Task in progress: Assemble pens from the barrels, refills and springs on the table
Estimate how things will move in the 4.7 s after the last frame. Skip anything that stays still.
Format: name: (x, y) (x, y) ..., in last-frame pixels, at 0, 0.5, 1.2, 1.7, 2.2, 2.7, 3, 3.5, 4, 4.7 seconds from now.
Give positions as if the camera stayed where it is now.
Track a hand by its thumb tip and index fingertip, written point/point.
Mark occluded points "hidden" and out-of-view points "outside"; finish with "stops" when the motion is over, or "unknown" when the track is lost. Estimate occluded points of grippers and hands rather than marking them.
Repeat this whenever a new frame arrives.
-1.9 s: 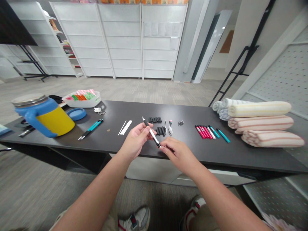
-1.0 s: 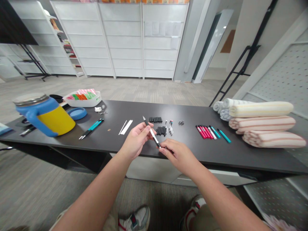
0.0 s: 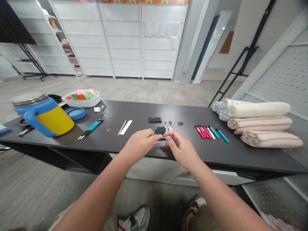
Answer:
white pen with black ends: (158, 138) (158, 144) (159, 145) (159, 145) (159, 145) (159, 145) (162, 143) (152, 138) (127, 124) (125, 127)
black pen grip with metal tip: (163, 139) (162, 144) (165, 145) (164, 144) (164, 144) (163, 144) (174, 140) (182, 131) (165, 133) (145, 136)
left hand: (157, 141)/(160, 136) (161, 149)/(154, 148) (162, 150)/(155, 149) (162, 149)/(155, 148) (162, 149)/(155, 148) (161, 149)/(155, 148) (160, 147)/(160, 144) (156, 138)/(156, 138) (126, 118)/(130, 123) (125, 120)/(131, 124)
right hand: (165, 138)/(164, 140) (164, 144)/(163, 145) (165, 146)/(165, 145) (166, 144)/(164, 146) (165, 146)/(164, 144) (165, 145)/(163, 142) (171, 142)/(170, 141) (184, 133)/(183, 131) unknown

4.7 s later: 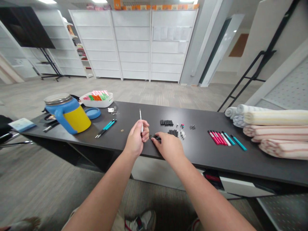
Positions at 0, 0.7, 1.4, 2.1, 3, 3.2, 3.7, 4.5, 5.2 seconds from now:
white pen with black ends: (142, 128) (154, 130) (168, 141) stops
black pen grip with metal tip: (158, 138) (179, 138) (196, 139) (197, 139) (194, 139) (190, 140) (187, 142) (186, 144) (185, 144)
small metal spring: hidden (166, 139) (182, 137) (182, 137) (180, 138) (175, 139) (173, 141) hidden hidden
left hand: (142, 121)/(147, 126) (158, 130)/(159, 136) (168, 144)/(167, 148) stops
right hand: (153, 139)/(155, 137) (166, 136)/(168, 139) (184, 135)/(184, 137) (185, 135)/(185, 136) (180, 138)/(180, 138) (176, 141)/(175, 138) (174, 141)/(173, 142) stops

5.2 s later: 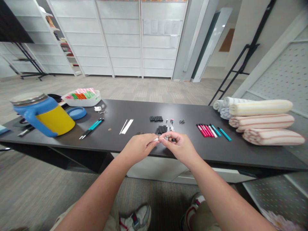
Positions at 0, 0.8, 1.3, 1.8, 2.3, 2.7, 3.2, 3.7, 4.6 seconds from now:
right hand: (160, 140)/(159, 140) (161, 140)/(159, 140) (161, 140)/(160, 141) (162, 139)/(160, 139) (161, 140)/(159, 140) (160, 140)/(159, 140) (171, 137)/(171, 135) (172, 139)/(172, 137) (168, 146)/(166, 143)

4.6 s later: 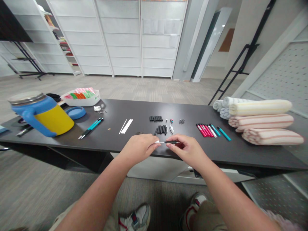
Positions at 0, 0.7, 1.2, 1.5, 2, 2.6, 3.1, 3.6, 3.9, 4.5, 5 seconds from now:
black pen grip with metal tip: (170, 142) (167, 143) (166, 141) (164, 143) (163, 142) (164, 142) (165, 141) (165, 140) (164, 141) stops

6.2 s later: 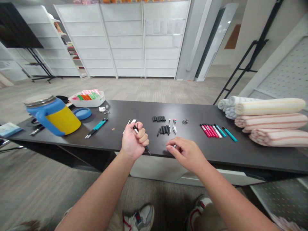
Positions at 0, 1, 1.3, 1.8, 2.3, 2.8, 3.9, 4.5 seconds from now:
white pen with black ends: (138, 132) (138, 132) (139, 129) (110, 119) (110, 123) (111, 127) (108, 122) (101, 128)
black pen grip with metal tip: (147, 150) (147, 150) (146, 148) hidden hidden hidden hidden (94, 134)
left hand: (136, 122)/(138, 129) (138, 123)/(139, 128) (136, 119)/(141, 124) (116, 120)/(116, 116) (111, 124)/(112, 123) (110, 126)/(112, 125) (107, 124)/(107, 124) (125, 126)/(124, 128)
right hand: (167, 147)/(167, 149) (167, 146)/(168, 151) (167, 146)/(168, 151) (167, 147)/(168, 151) (167, 147)/(168, 151) (167, 146)/(168, 151) (221, 134)/(223, 136) (221, 134)/(225, 138)

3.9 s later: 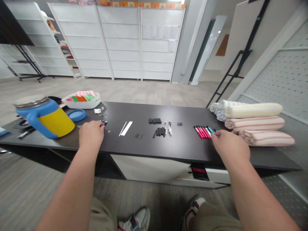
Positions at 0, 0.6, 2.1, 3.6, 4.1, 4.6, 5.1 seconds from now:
white pen with black ends: (104, 124) (97, 130) stops
white pen barrel: (209, 132) (211, 130) (160, 145) stops
thin white pen refill: (123, 128) (123, 128) (142, 122) (145, 125) (146, 124) (153, 126) (161, 135)
left hand: (103, 126)/(103, 126) (121, 128)/(120, 130) (138, 129)/(140, 126) (141, 131)/(143, 130) (139, 131)/(145, 130) (145, 136)/(154, 134) (152, 143)/(162, 138)
right hand: (212, 135)/(215, 137) (213, 135)/(216, 139) (173, 134)/(174, 136) (168, 139)/(168, 137) (170, 138)/(170, 140) (169, 139)/(170, 139) (166, 138)/(164, 141)

